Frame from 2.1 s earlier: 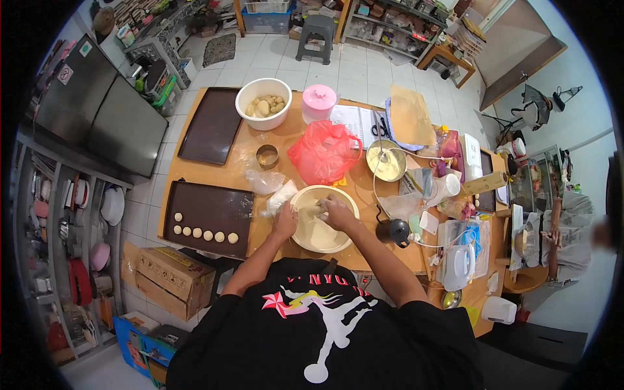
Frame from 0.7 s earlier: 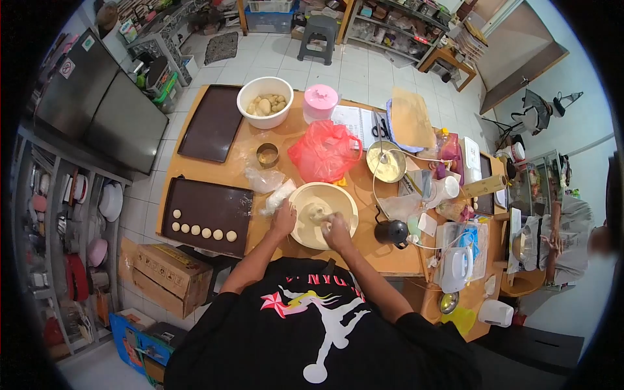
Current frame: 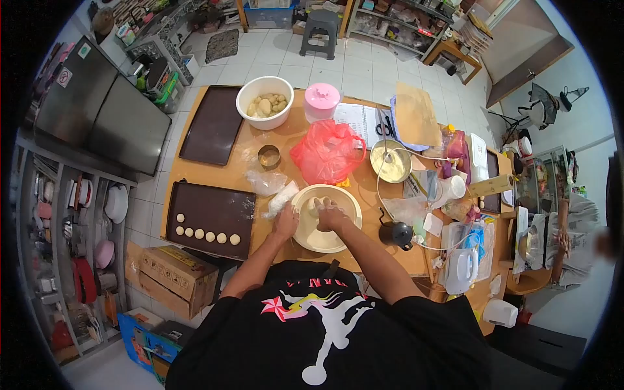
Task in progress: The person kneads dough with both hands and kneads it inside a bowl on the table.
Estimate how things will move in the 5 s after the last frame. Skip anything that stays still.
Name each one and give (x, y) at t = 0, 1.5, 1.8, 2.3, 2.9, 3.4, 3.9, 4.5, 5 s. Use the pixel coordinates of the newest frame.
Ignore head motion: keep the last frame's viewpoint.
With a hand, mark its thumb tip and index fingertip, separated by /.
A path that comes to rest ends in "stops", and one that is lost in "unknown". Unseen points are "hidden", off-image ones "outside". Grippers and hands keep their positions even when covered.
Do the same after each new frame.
lump of pale dough: (321, 206) (325, 205) (327, 219) (326, 219) (328, 224) (324, 220) (331, 217) (326, 208) (328, 216)
right hand: (322, 225)/(318, 198) (327, 210)/(336, 198) (330, 231)/(324, 222) (325, 217)/(329, 215) (332, 234)/(337, 225) (310, 220)/(314, 224) (328, 209)/(327, 215) (320, 204)/(325, 211) (314, 221)/(319, 216)

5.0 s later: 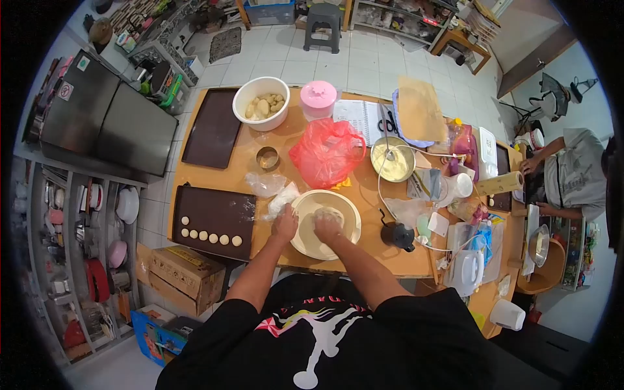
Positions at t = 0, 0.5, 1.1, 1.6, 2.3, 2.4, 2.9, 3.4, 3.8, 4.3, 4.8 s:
lump of pale dough: (329, 216) (321, 246) (323, 228) (325, 221) (321, 226) (319, 225) (312, 234) (314, 234) (311, 245) (322, 235) (325, 228)
right hand: (314, 222)/(319, 217) (310, 256)/(309, 247) (328, 226)/(323, 231) (307, 228)/(317, 231) (310, 216)/(303, 223) (308, 214)/(301, 220) (326, 210)/(314, 207) (313, 228)/(320, 223) (304, 248)/(311, 237) (315, 233)/(322, 225) (317, 229)/(322, 221)

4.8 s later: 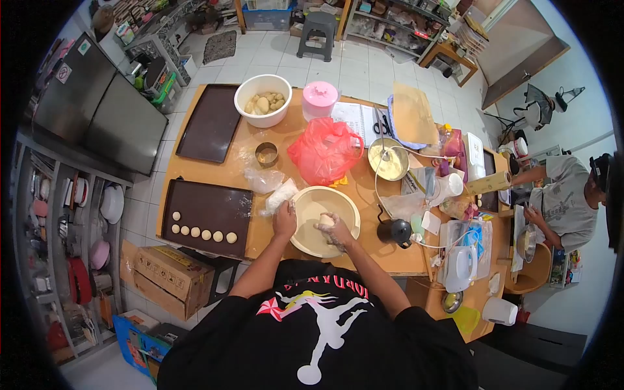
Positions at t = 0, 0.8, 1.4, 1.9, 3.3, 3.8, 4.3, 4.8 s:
lump of pale dough: (327, 222) (325, 218) (327, 220) (326, 225) (319, 216) (325, 223) (321, 238) (320, 218)
right hand: (317, 224)/(321, 217) (318, 222)/(327, 212) (322, 218)/(327, 216) (323, 231)/(324, 213) (308, 220)/(315, 211) (317, 224)/(322, 222) (312, 240)/(320, 235) (311, 215)/(316, 215)

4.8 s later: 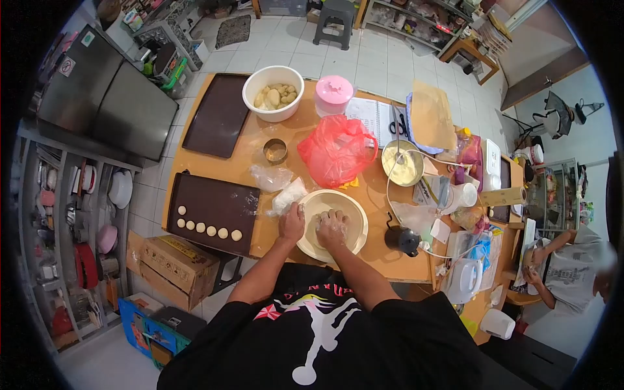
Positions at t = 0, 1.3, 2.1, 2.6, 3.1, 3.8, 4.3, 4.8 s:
lump of pale dough: (327, 223) (319, 229) (316, 222) (319, 218) (315, 236) (320, 220) (321, 217) (316, 228)
right hand: (318, 219)/(324, 218) (324, 235)/(328, 231) (316, 226)/(321, 226) (335, 210)/(333, 208) (322, 242)/(321, 235) (315, 223)/(320, 220) (338, 216)/(337, 216) (319, 230)/(319, 225)

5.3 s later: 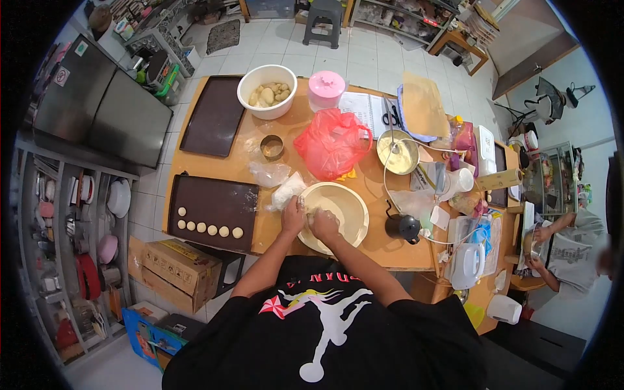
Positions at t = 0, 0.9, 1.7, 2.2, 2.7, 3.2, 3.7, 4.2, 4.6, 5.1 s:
lump of pale dough: (318, 216) (315, 207) (315, 224) (318, 207) (314, 222) (315, 223) (331, 218) (342, 219) (345, 240) (333, 228)
right hand: (309, 216)/(318, 216) (313, 208)/(315, 202) (322, 230)/(325, 226) (334, 209)/(332, 207) (317, 224)/(320, 221) (309, 223)/(316, 223) (337, 221)/(333, 221) (337, 219)/(338, 215) (338, 242)/(341, 240) (330, 229)/(334, 227)

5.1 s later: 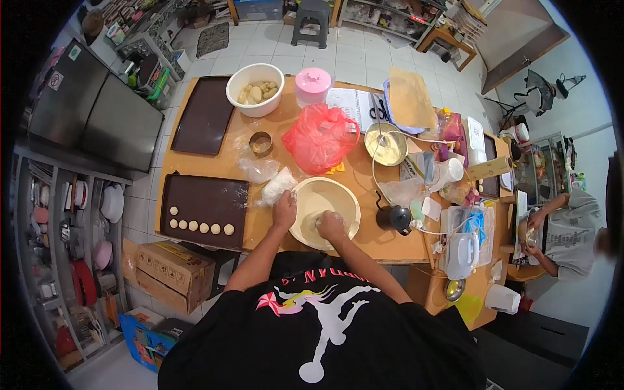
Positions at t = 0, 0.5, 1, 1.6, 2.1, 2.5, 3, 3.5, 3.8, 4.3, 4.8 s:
lump of pale dough: (324, 221) (325, 216) (325, 210) (325, 210) (330, 208) (333, 200) (324, 211) (325, 213) (323, 209) (323, 207) (319, 204)
right hand: (321, 222)/(324, 220) (332, 223)/(331, 213) (319, 225)/(321, 218) (324, 219)/(329, 211) (325, 202)/(330, 207) (324, 198)/(333, 197) (334, 229)/(338, 211) (333, 226)/(335, 218) (330, 211)/(334, 211) (333, 209)/(338, 208) (321, 229)/(329, 203)

